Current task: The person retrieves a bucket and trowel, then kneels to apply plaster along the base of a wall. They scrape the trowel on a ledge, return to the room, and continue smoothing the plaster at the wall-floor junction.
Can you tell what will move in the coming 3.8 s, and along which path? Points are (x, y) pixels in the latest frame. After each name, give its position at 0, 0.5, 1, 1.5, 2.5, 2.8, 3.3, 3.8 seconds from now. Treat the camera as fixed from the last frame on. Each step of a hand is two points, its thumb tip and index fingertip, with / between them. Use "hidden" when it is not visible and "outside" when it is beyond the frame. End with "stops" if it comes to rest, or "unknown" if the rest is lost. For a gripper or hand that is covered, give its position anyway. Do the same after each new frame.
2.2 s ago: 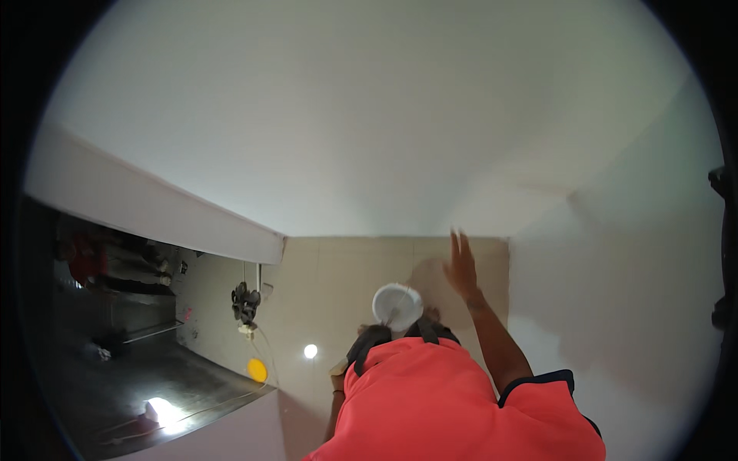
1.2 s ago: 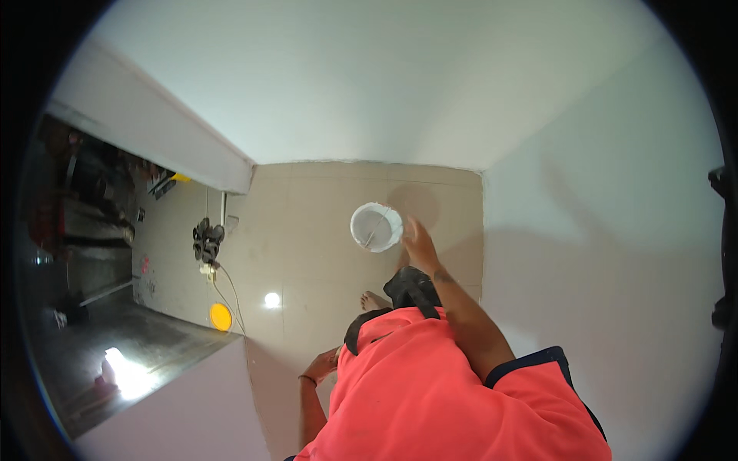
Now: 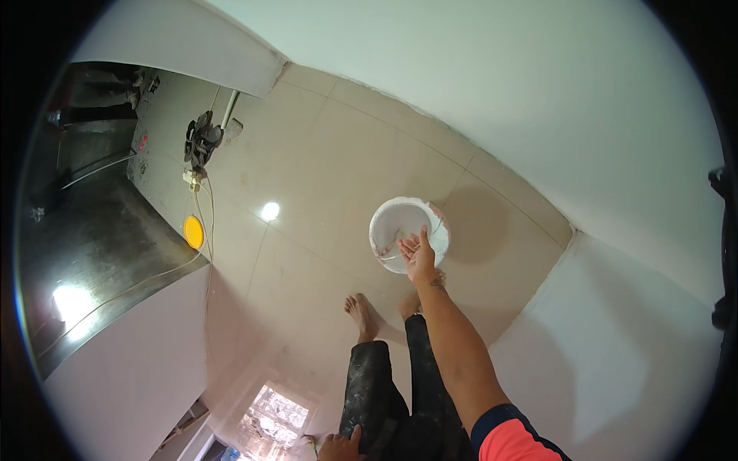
white plastic bucket: (408, 234) (473, 241) (502, 260) (506, 258) (506, 258) (506, 258) hidden hidden
left hand: (362, 453)/(355, 421) (353, 439)/(351, 411) (328, 427)/(334, 395) (310, 407)/(302, 381) (275, 387)/(283, 380) (265, 412)/(277, 407) (332, 456)/(332, 447) outside
right hand: (424, 227)/(410, 233) (502, 250)/(487, 250) (531, 277)/(522, 277) (449, 349)/(453, 347) (423, 379)/(422, 372) (420, 370)/(427, 364) (314, 364)/(323, 355) (220, 424)/(223, 415)

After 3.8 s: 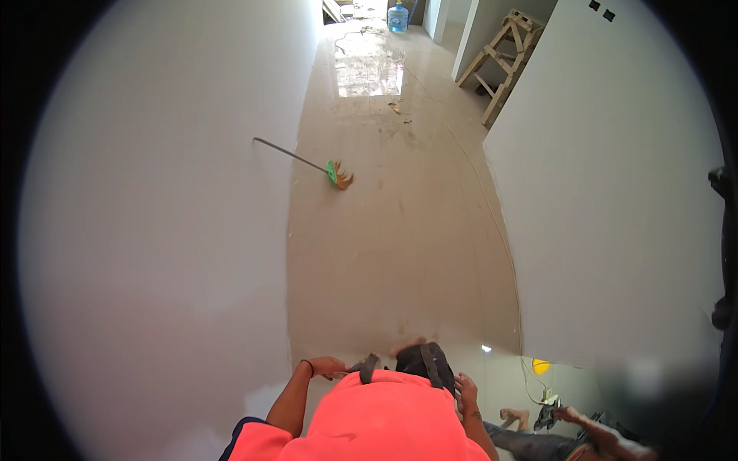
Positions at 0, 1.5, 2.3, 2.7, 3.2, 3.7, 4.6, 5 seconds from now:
left hand: (347, 368)/(350, 370) (392, 108)/(384, 113) (395, 38)/(398, 43) (397, 35)/(401, 40) (421, 14)/(420, 18) (427, 12)/(426, 17) (465, 18)/(464, 20) (493, 30)/(492, 31)
right hand: (463, 376)/(460, 372) (463, 175)/(465, 179) (450, 57)/(453, 61) (453, 67)/(454, 70) (445, 9)/(445, 11) (472, 40)/(471, 41) (515, 34)/(515, 37) (490, 35)/(489, 37)

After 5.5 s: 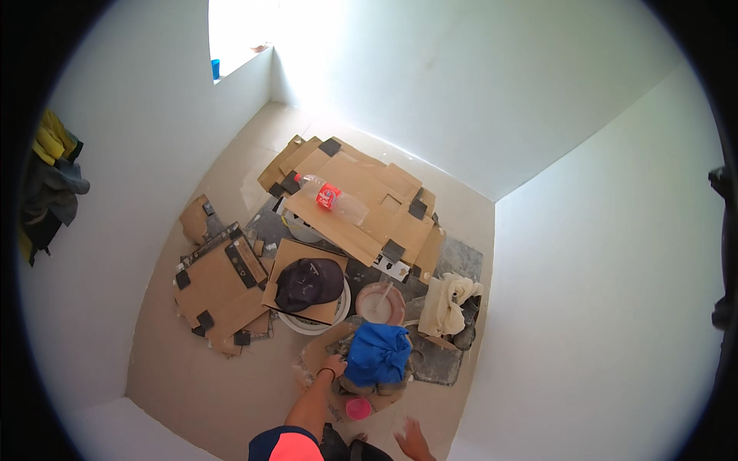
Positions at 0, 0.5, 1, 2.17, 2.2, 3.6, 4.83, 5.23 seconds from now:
putty knife with yellow-grey handle: hidden (345, 366) (293, 362) outside outside (355, 408) hidden (289, 187)
left hand: (344, 362)/(339, 355) (347, 370)/(344, 367) (282, 390)/(277, 388) outside outside (112, 382)/(119, 380) (103, 182)/(107, 181) (194, 101)/(198, 104)
right hand: (394, 434)/(404, 415) (386, 376)/(378, 352) (377, 368)/(386, 342) outside outside (353, 422)/(358, 421) (262, 259)/(273, 264) (283, 195)/(284, 199)

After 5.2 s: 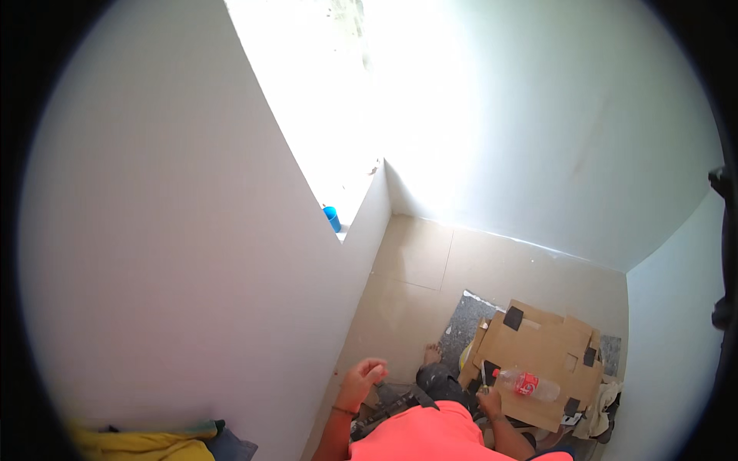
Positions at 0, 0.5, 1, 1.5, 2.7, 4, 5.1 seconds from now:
putty knife with yellow-grey handle: (484, 379) (491, 325) (444, 228) (402, 160) (383, 164) (344, 137) (296, 147)
wide steel scraper with wooden grip: hidden hidden hidden (370, 167) (362, 171) (330, 155) (316, 134)
pale green plastic sheet: hidden hidden hidden (364, 180) (356, 207) stops
left hand: (380, 365)/(385, 361) (392, 251)/(397, 255) (368, 163)/(374, 166) (361, 185)/(356, 195) (368, 206)/(371, 209) (358, 144)/(351, 146) (323, 138)/(316, 147)
right hand: (480, 390)/(482, 393) (489, 313)/(490, 315) (438, 240)/(438, 241) (399, 164)/(399, 167) (380, 172)/(380, 170) (340, 136)/(336, 143) (325, 137)/(305, 131)

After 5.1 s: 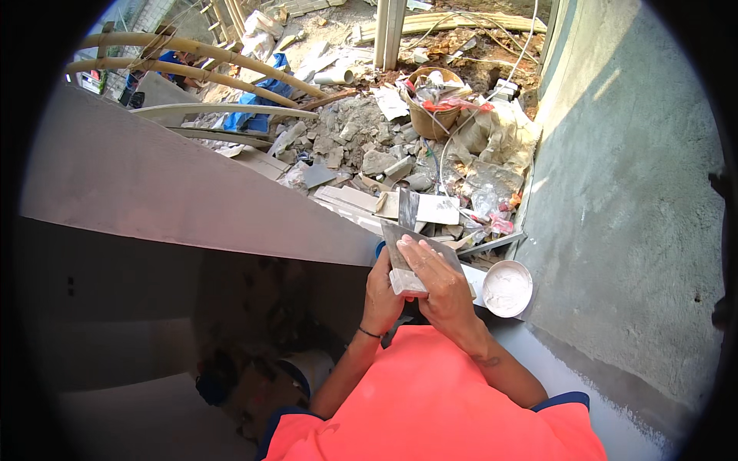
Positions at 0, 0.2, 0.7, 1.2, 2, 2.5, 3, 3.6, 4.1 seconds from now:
putty knife with yellow-grey handle: (407, 213) (410, 208) (451, 207) (466, 211) (465, 216) (454, 215) (456, 221) (454, 239) (446, 250)
wide steel scraper with wooden grip: (420, 259) (419, 249) (462, 234) (461, 249) (477, 223) (461, 241) (473, 242) (463, 254) (461, 249)
left hand: (421, 271)/(415, 253) (415, 257)/(410, 238) (447, 228)/(444, 229) (471, 242)/(470, 223) (460, 230)/(462, 216) (454, 226)/(459, 220) (457, 230)/(462, 229) (459, 235)/(465, 228) (454, 244)/(459, 239)
right hand: (411, 280)/(402, 240) (427, 261)/(412, 221) (462, 248)/(466, 209) (464, 260)/(469, 219) (476, 247)/(482, 204) (475, 258)/(469, 215) (483, 263)/(479, 220) (476, 272)/(468, 232) (471, 266)/(465, 228)

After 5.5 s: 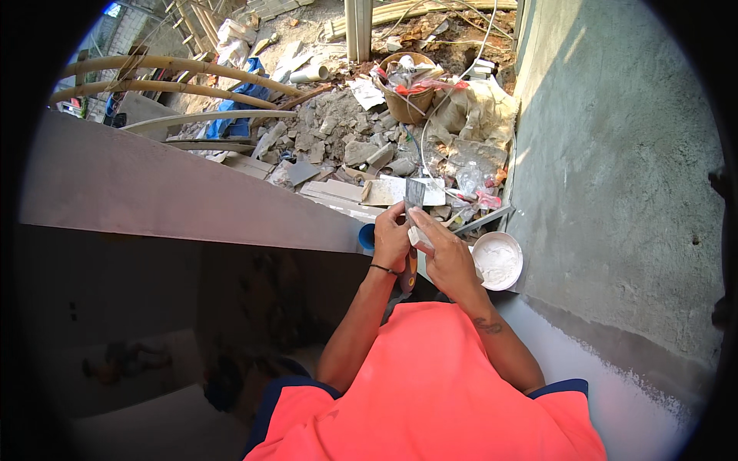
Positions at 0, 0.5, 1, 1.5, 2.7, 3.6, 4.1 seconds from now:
putty knife with yellow-grey handle: (413, 219) (409, 216) (404, 216) (409, 282) (260, 238) stops
wide steel scraper with wooden grip: (417, 234) (414, 223) (407, 224) (445, 226) (281, 261) (276, 235) (280, 242)
left hand: (419, 218)/(422, 211) (415, 211)/(418, 205) (411, 207)/(414, 204) (410, 284)/(414, 257) (262, 261)/(266, 257) stops
right hand: (433, 244)/(417, 208) (427, 230)/(413, 197) (422, 228)/(406, 192) (448, 242)/(435, 202) (278, 275)/(259, 239) (271, 253)/(263, 212) (277, 261)/(263, 219)

